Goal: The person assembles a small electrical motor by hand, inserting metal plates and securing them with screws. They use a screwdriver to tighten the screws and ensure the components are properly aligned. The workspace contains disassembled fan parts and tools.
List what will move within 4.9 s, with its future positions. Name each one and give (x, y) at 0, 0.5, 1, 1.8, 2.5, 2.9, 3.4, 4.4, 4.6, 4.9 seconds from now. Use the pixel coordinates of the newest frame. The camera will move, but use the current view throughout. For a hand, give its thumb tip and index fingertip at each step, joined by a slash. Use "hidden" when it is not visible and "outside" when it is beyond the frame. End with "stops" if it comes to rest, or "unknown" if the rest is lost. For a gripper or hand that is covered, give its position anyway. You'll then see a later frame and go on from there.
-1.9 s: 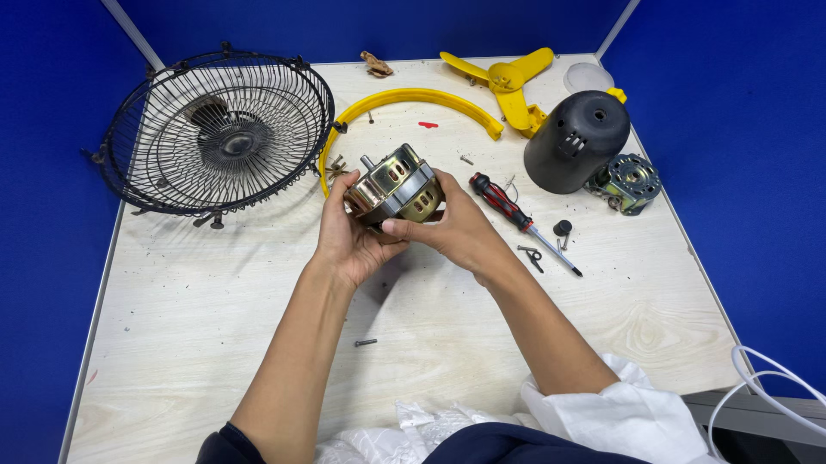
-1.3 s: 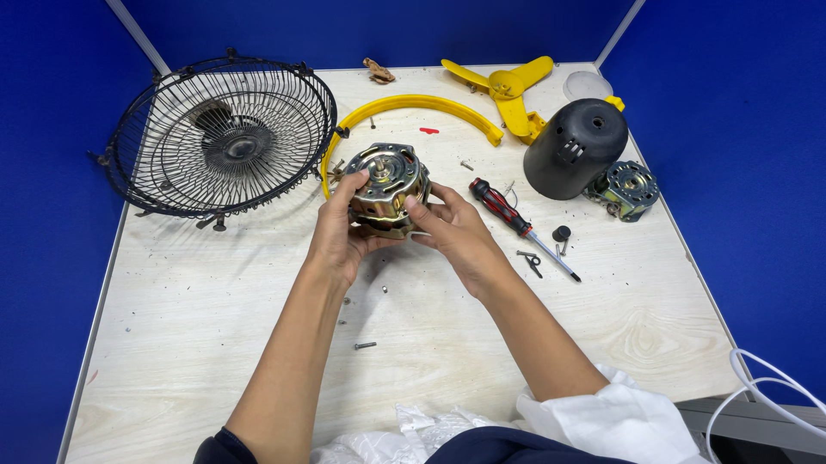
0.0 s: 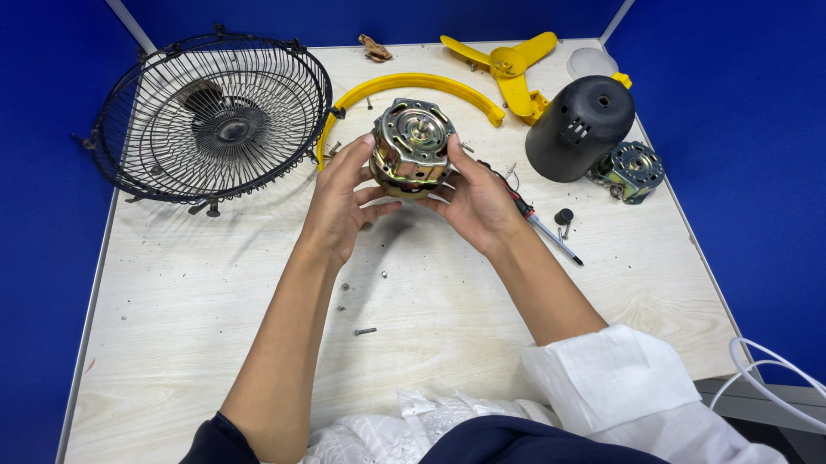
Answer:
brass-coloured metal fan motor: (413, 148) (396, 158) (396, 159) (391, 158) (386, 160) (388, 158) (388, 159) (385, 158) (385, 158) (395, 162)
long silver screw: hidden hidden hidden (461, 199) (453, 190) (448, 184) (442, 194) (438, 154) (439, 157) (449, 162)
left hand: (367, 139)/(381, 140) (375, 155)/(381, 170) (377, 156)/(383, 172) (382, 162)/(352, 151) (376, 162)/(348, 152) (380, 161)/(351, 150) (380, 160)/(351, 150) (375, 157)/(349, 151) (374, 156)/(353, 150) (383, 165)/(363, 148)
right hand: (458, 134)/(422, 142) (432, 141)/(407, 146) (432, 139)/(407, 149) (477, 208)/(483, 196) (442, 188)/(448, 184) (442, 168)/(451, 169) (433, 180)/(444, 185) (454, 156)/(446, 139) (456, 150)/(452, 138) (451, 140)/(463, 130)

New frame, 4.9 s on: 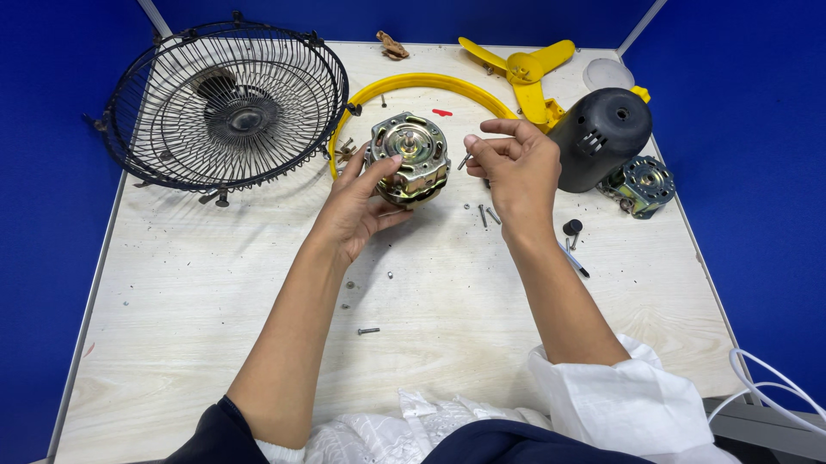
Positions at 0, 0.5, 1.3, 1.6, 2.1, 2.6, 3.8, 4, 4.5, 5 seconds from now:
brass-coloured metal fan motor: (409, 159) (410, 160) (409, 160) (407, 160) (406, 159) (391, 155) (408, 160) (405, 161) (396, 165) (396, 182)
long silver screw: (463, 161) (454, 166) (448, 164) (446, 164) (444, 169) hidden hidden hidden hidden hidden
left hand: (398, 161)/(377, 144) (399, 162)/(379, 144) (397, 162)/(377, 144) (396, 161)/(378, 144) (393, 160)/(377, 144) (373, 154)/(368, 142) (391, 150)/(367, 151) (397, 151)/(373, 146) (421, 159)/(368, 159) (396, 159)/(385, 186)
right hand: (467, 140)/(480, 130) (458, 145)/(473, 131) (467, 137)/(469, 136) (448, 158)/(448, 153) (453, 171)/(450, 167) (447, 162)/(440, 174) (453, 158)/(425, 172) (450, 159)/(424, 173) (440, 160)/(417, 178) (417, 166)/(424, 182)

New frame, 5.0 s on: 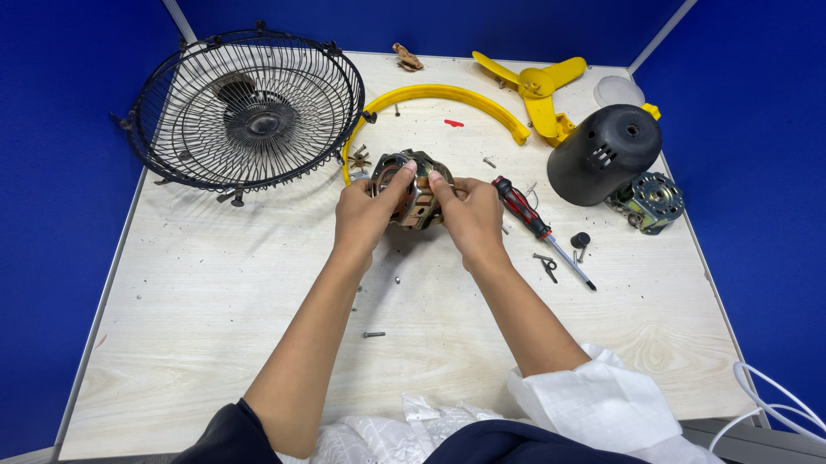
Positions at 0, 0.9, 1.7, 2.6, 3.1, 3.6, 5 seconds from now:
brass-coloured metal fan motor: (412, 189) (424, 176) stops
long silver screw: (495, 227) (495, 227) (495, 227) (495, 227) (486, 218) hidden (454, 239)
small silver nut: (478, 216) (478, 216) (478, 216) (478, 216) (478, 216) hidden (457, 177)
left hand: (413, 168)/(400, 193) (436, 197)/(394, 149) (424, 195)/(421, 154) (426, 192)/(425, 165) stops
right hand: (433, 175)/(438, 190) (427, 165)/(453, 180) (434, 189)/(459, 175) (527, 213)/(526, 204) (475, 218)/(483, 207) (479, 217)/(483, 199) (464, 177)/(463, 165)

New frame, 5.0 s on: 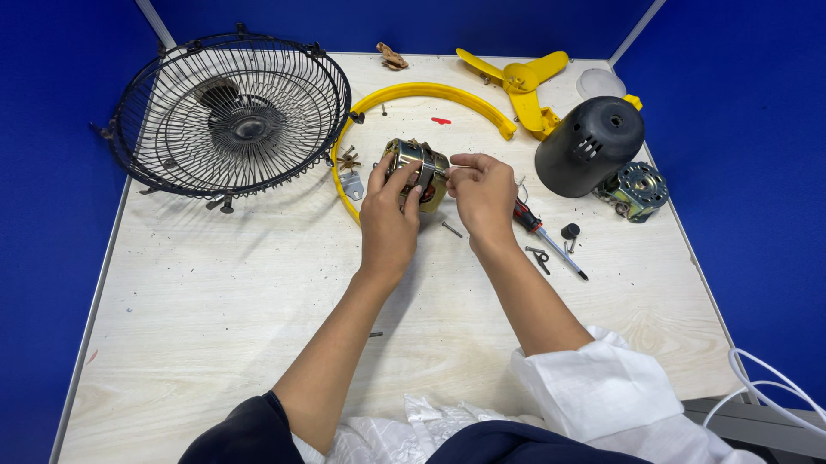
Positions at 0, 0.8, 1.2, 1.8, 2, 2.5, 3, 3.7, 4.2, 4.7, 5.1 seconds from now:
right hand: (455, 173)/(453, 162) (443, 172)/(447, 166) (434, 182)/(445, 167) (430, 187)/(445, 165) (431, 191)/(445, 170) (432, 187)/(446, 168) (448, 167)/(451, 167) (441, 170)/(444, 166) (443, 171)/(444, 171) (445, 172)/(445, 167) (440, 181)/(443, 167)

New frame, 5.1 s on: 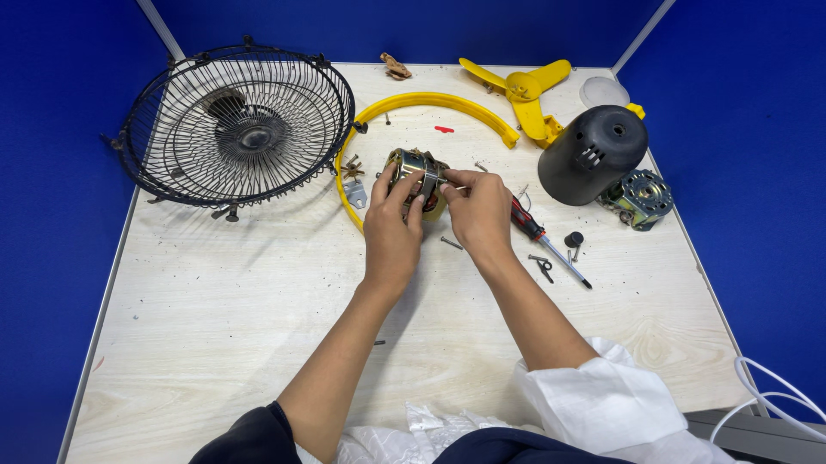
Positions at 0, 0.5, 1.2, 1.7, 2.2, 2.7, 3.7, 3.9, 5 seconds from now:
right hand: (444, 187)/(447, 173) (432, 198)/(448, 172) (426, 201)/(449, 175) (425, 206)/(450, 176) (434, 205)/(447, 183) (429, 201)/(450, 177) (430, 207)/(447, 184) (435, 198)/(454, 172) (441, 189)/(450, 181)

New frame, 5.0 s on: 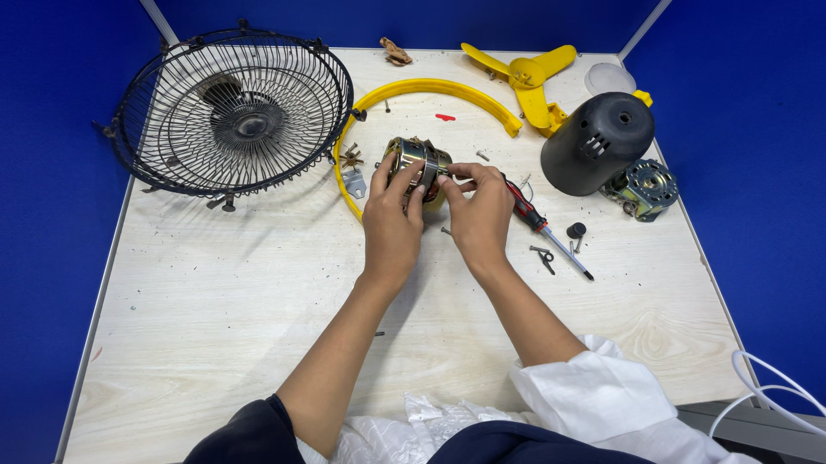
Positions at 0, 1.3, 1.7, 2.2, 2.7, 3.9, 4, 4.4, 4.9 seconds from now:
right hand: (442, 180)/(451, 171) (452, 170)/(449, 177) (452, 172)/(453, 180) (455, 173)/(450, 176) (450, 189)/(456, 168) (433, 188)/(451, 159) (439, 185)/(462, 162) (436, 191)/(454, 170) (434, 189)/(457, 156)

